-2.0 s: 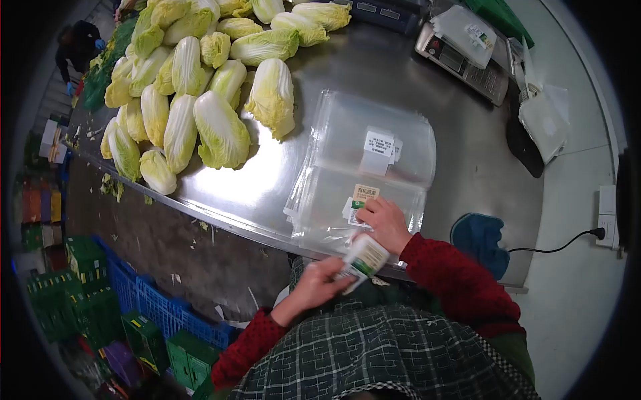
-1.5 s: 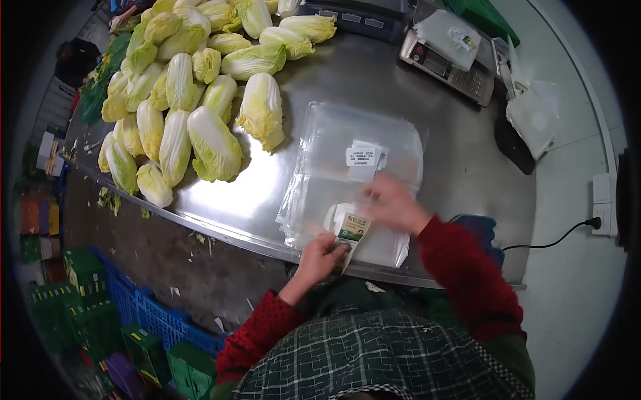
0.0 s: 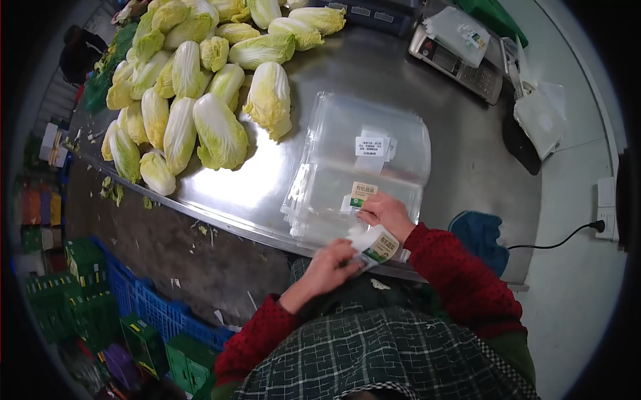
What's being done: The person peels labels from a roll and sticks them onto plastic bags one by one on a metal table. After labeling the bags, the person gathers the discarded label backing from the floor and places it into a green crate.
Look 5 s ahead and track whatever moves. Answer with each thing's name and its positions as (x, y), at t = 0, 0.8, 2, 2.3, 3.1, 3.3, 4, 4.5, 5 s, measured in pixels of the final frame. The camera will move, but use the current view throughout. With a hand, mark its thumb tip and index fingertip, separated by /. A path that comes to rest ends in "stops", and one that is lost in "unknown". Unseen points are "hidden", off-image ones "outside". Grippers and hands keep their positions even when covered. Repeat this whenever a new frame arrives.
long strip of green and tan labels: (377, 248) (346, 244) (353, 241) (344, 255) (349, 248) (376, 262) (377, 242) (356, 224) (349, 244)
clear plastic bag: (356, 208) (369, 134) hidden hidden hidden hidden hidden hidden hidden
clear plastic bag: hidden hidden (357, 206) (357, 206) (357, 206) (355, 205) (355, 202) (372, 136) (372, 136)
left hand: (360, 266)/(358, 257) (341, 266)/(339, 260) (356, 240)/(352, 232) (346, 257)/(342, 252) (347, 263)/(345, 255) (360, 279)/(363, 267) (364, 258)/(362, 250) (352, 242)/(353, 234) (352, 246)/(345, 245)
right hand: (360, 216)/(366, 215) (367, 194)/(372, 191) (358, 234)/(365, 229) (357, 217)/(362, 210) (363, 202)/(372, 179) (360, 222)/(363, 211) (362, 208)/(367, 209) (391, 148)/(394, 148) (364, 222)/(367, 216)

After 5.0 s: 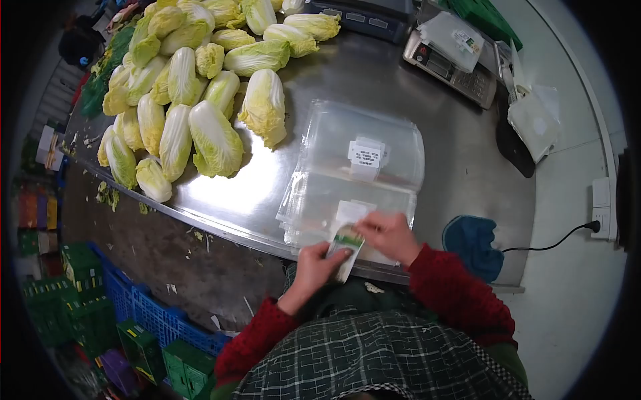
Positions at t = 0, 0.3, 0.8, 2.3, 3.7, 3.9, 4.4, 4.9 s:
long strip of green and tan labels: (345, 250) (349, 255) (358, 232) hidden (294, 272) (295, 275) (270, 285) (205, 332)
clear plastic bag: (353, 214) (353, 214) (358, 178) (364, 144) stops
left hand: (347, 252)/(339, 251) (340, 272)/(338, 265) (348, 251)/(349, 241) (338, 269)/(332, 268) (305, 356)/(295, 349) (308, 360)/(298, 356) (297, 343)/(289, 341) (221, 338)/(217, 324)
right hand: (358, 229)/(362, 223) (352, 207)/(362, 184) (376, 168)/(379, 171) (350, 280)/(348, 263) (314, 280)/(322, 277) (305, 277)/(309, 270) (281, 301)/(284, 300) (247, 353)/(242, 349)

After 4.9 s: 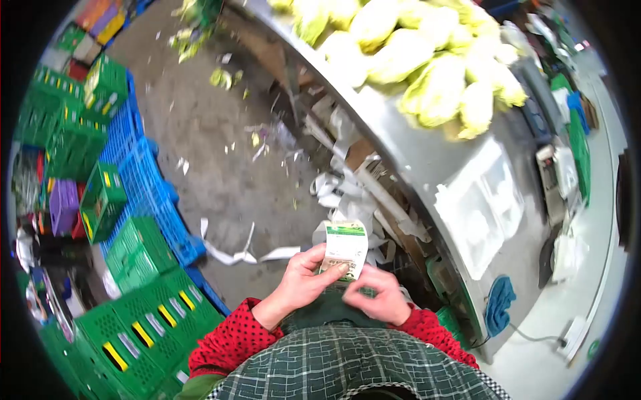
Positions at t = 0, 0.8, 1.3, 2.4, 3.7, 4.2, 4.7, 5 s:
long strip of green and tan labels: (345, 250) (471, 260) (490, 257) (476, 261) (470, 252) (467, 239) (474, 258) (463, 262)
left hand: (345, 267)/(349, 248) (463, 263)/(462, 255) (485, 260)/(475, 253) (465, 264)/(456, 261) (454, 259)/(450, 251) (452, 247)/(456, 240) (466, 254)/(458, 249) (453, 271)/(449, 265)
right hand: (347, 298)/(348, 291) (470, 274)/(473, 264) (479, 262)/(478, 253) (478, 267)/(477, 262) (479, 229)/(494, 219) (513, 220)/(511, 222) (485, 251)/(484, 249) (476, 223)/(489, 214)

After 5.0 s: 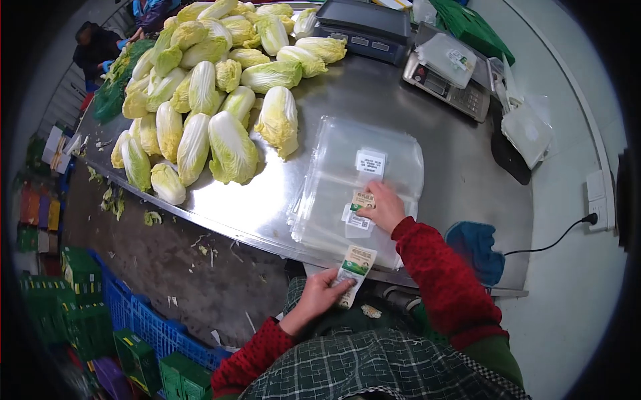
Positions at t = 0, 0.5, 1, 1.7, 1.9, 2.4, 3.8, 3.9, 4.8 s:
long strip of green and tan labels: (355, 268) (363, 243) (356, 250) (378, 265) (364, 238) (362, 236) (359, 251) (359, 249) (348, 267)
clear plastic bag: (356, 222) (360, 196) (370, 155) (370, 155) hidden hidden hidden hidden hidden
clear plastic bag: hidden hidden (362, 214) (358, 216) (364, 170) (368, 156) stops
left hand: (350, 281)/(348, 276) (359, 256)/(355, 252) (358, 247)/(354, 246) (362, 280)/(359, 273) (357, 252)/(351, 250) (355, 251)/(343, 252) (353, 262)/(353, 257) (356, 254)/(356, 243) (349, 275)/(346, 272)
right hand: (359, 213)/(368, 192) (374, 194)/(377, 190) (365, 238)/(367, 234) (360, 227)/(366, 225) (389, 164)/(389, 167) (398, 152)/(403, 148) (372, 245)/(372, 227) (369, 245)/(368, 227) (371, 199)/(377, 188)

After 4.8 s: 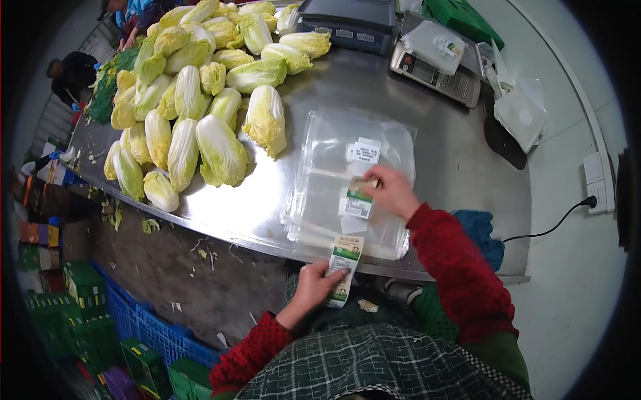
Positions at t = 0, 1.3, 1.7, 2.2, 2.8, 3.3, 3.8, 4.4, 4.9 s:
long strip of green and tan labels: (344, 262) (342, 248) (362, 265) (349, 229) (344, 242) (350, 262) (351, 258) (353, 253) (358, 264)
clear plastic bag: hidden (349, 211) (351, 209) (363, 152) (363, 152) (363, 152) hidden hidden hidden
left hand: (345, 270)/(343, 267) (341, 265)/(338, 262) (354, 285)/(354, 274) (345, 246)/(342, 243) (351, 248)/(350, 240) (345, 285)/(339, 283) (507, 131)/(507, 104) (349, 248)/(349, 237) (349, 285)/(347, 277)
right hand: (362, 193)/(368, 181) (363, 192)/(369, 187) (350, 231)/(354, 218) (364, 208)/(368, 201) (346, 239)/(346, 230) (359, 208)/(362, 192) (376, 188)/(372, 167) (358, 243)/(357, 232) (358, 211)/(366, 195)

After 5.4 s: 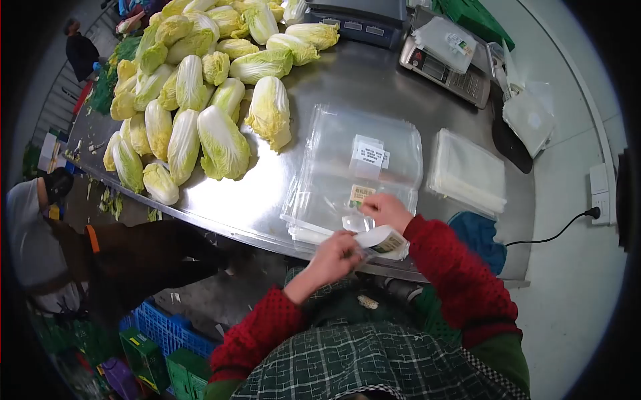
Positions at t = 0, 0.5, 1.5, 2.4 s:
long strip of green and tan labels: (382, 242) (355, 224) (357, 268) (353, 236)
clear plastic bag: (353, 203) (367, 146) (367, 146) hidden
clear plastic bag: hidden (352, 208) (352, 208) (352, 172)
left hand: (362, 256)/(358, 248) (351, 246)/(346, 237) (344, 285)/(339, 280) (342, 244)/(336, 243)
right hand: (362, 212)/(367, 212) (366, 224)/(369, 213) (359, 213)/(367, 191) (371, 177)/(372, 178)

